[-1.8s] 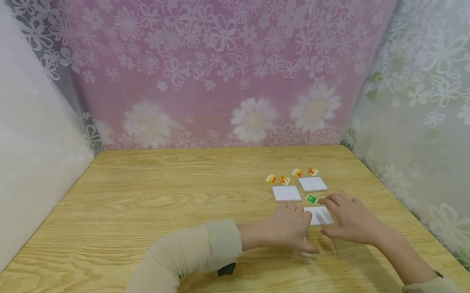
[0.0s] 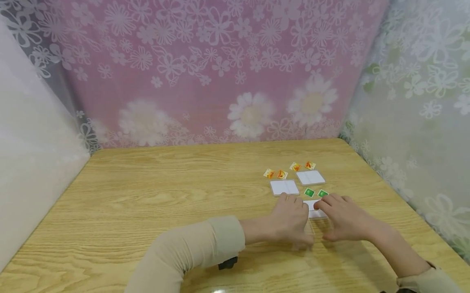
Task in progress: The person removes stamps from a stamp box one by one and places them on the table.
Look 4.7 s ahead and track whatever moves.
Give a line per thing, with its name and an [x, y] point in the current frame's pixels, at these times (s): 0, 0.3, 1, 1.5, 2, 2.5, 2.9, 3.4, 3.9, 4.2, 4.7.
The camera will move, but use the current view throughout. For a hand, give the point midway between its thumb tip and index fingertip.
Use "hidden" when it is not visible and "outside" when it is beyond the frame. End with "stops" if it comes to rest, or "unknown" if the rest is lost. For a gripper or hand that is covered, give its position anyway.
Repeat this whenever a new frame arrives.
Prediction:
clear plastic box lid: [315, 225] [314, 216] [314, 210] stops
left hand: [310, 228] [308, 218] [307, 213] stops
right hand: [322, 223] [321, 215] [322, 207] stops

